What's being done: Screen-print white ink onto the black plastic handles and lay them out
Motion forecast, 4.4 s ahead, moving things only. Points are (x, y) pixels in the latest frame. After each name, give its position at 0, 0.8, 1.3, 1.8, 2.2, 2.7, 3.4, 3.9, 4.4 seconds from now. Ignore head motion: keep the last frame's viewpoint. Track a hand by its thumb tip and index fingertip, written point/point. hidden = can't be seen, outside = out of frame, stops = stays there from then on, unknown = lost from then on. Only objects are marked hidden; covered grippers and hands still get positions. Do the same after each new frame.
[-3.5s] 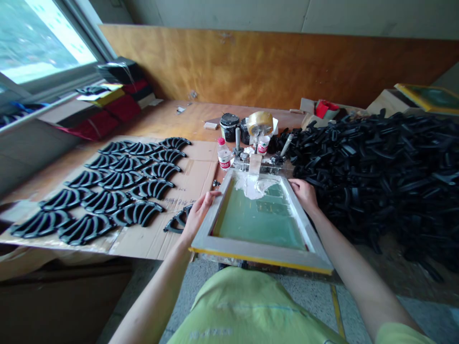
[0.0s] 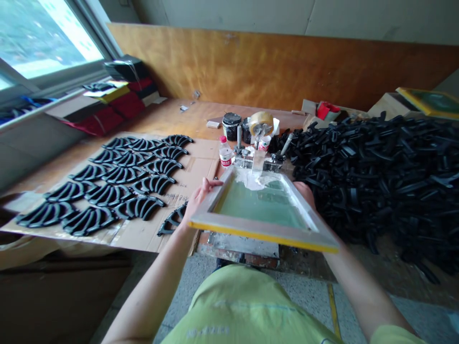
screen-printing frame with green mesh: (260, 204) (252, 218) (252, 218) (272, 170) (286, 165) stops
small wooden squeegee: (258, 161) (255, 197) (253, 181) (257, 152) stops
black plastic handle: hidden hidden hidden (257, 199) (236, 201) (163, 245) (155, 234) stops
left hand: (211, 181)/(222, 186) (221, 213)/(220, 206) (221, 212)/(219, 204) (213, 162)/(222, 162) (227, 211)/(234, 215) (158, 243)/(172, 246) (172, 231)/(171, 227) (172, 229)/(170, 225) (174, 226)/(173, 221)
right hand: (288, 186)/(283, 183) (259, 201)/(256, 203) (254, 186)/(248, 177) (276, 191)/(276, 188) (242, 207)/(241, 205) (193, 217)/(195, 210) (178, 219)/(183, 216) (184, 220)/(188, 216) (182, 222)/(183, 216)

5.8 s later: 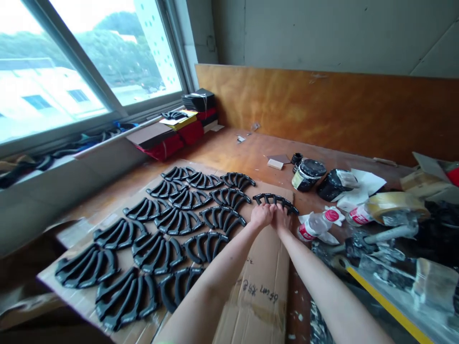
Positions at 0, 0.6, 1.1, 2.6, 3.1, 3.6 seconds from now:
screen-printing frame with green mesh: (402, 301) (402, 301) (402, 301) (402, 301) (402, 301) outside
bunch of black plastic handles: (275, 202) (269, 193) stops
black plastic handle: hidden hidden outside (276, 340) outside hidden
right hand: (274, 210)/(272, 210) (261, 211)/(263, 201) (347, 343)/(337, 328) outside outside unknown

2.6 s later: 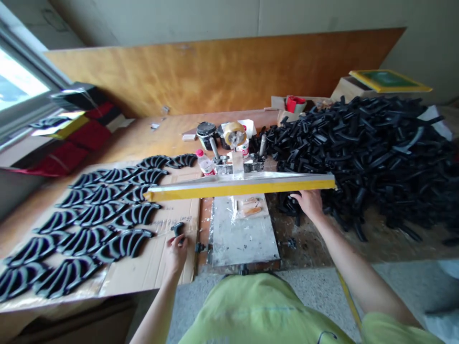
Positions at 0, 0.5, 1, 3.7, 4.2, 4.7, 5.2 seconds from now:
screen-printing frame with green mesh: (240, 183) (240, 183) (242, 218) (254, 176) (258, 174) (252, 220) (248, 221)
small wooden squeegee: (237, 162) (237, 162) (237, 162) (237, 162) (237, 162) (237, 162) (239, 196)
black plastic handle: (295, 199) (242, 205) hidden (169, 238) stops
left hand: (186, 238)/(184, 237) (186, 226)/(185, 222) (192, 209)/(204, 205) (175, 235)/(177, 249) (180, 194)/(190, 195) (191, 220)/(204, 215) (212, 230)/(212, 223)
right hand: (292, 193)/(292, 188) (248, 207)/(242, 203) unknown

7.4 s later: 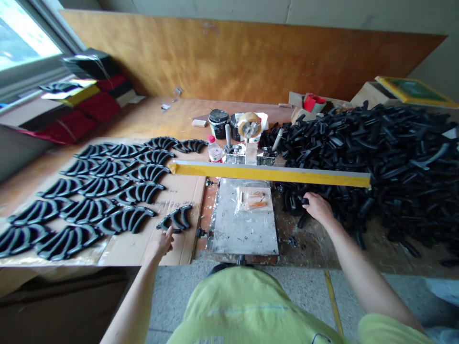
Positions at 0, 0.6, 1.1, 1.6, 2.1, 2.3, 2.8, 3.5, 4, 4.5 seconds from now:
screen-printing frame with green mesh: (264, 172) (267, 171) (254, 208) (249, 215) (248, 215) (250, 216) (267, 167) (264, 173) (264, 173) (252, 208)
small wooden squeegee: (251, 153) (251, 153) (251, 153) (246, 183) (245, 196) (248, 184) (249, 155) stops
black plastic handle: (304, 202) (254, 198) hidden hidden hidden hidden (253, 198) (161, 238) (155, 238) (155, 238)
black plastic handle: hidden hidden hidden hidden hidden hidden hidden (288, 195) (256, 197) hidden
left hand: (175, 226)/(173, 238) (195, 165)/(204, 167) (202, 194)/(212, 195) (217, 217)/(215, 209) (217, 218)/(215, 211) (216, 216)/(214, 208) (200, 166)/(209, 161) (170, 235)/(180, 239) (183, 205)/(186, 213) (201, 193)/(213, 190)
right hand: (303, 205)/(303, 201) (258, 199)/(255, 198) unknown

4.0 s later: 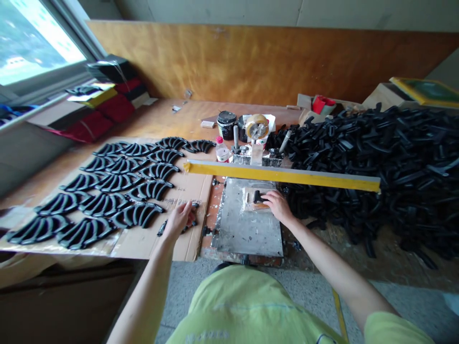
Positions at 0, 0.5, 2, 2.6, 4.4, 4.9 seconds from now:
screen-printing frame with green mesh: (273, 174) (259, 208) (258, 212) (272, 174) stops
black plastic handle: (262, 198) hidden hidden (232, 214) hidden (227, 219)
left hand: (191, 202)/(193, 211) (209, 191)/(220, 189) (211, 196)/(220, 194) (239, 215)/(245, 221) unknown

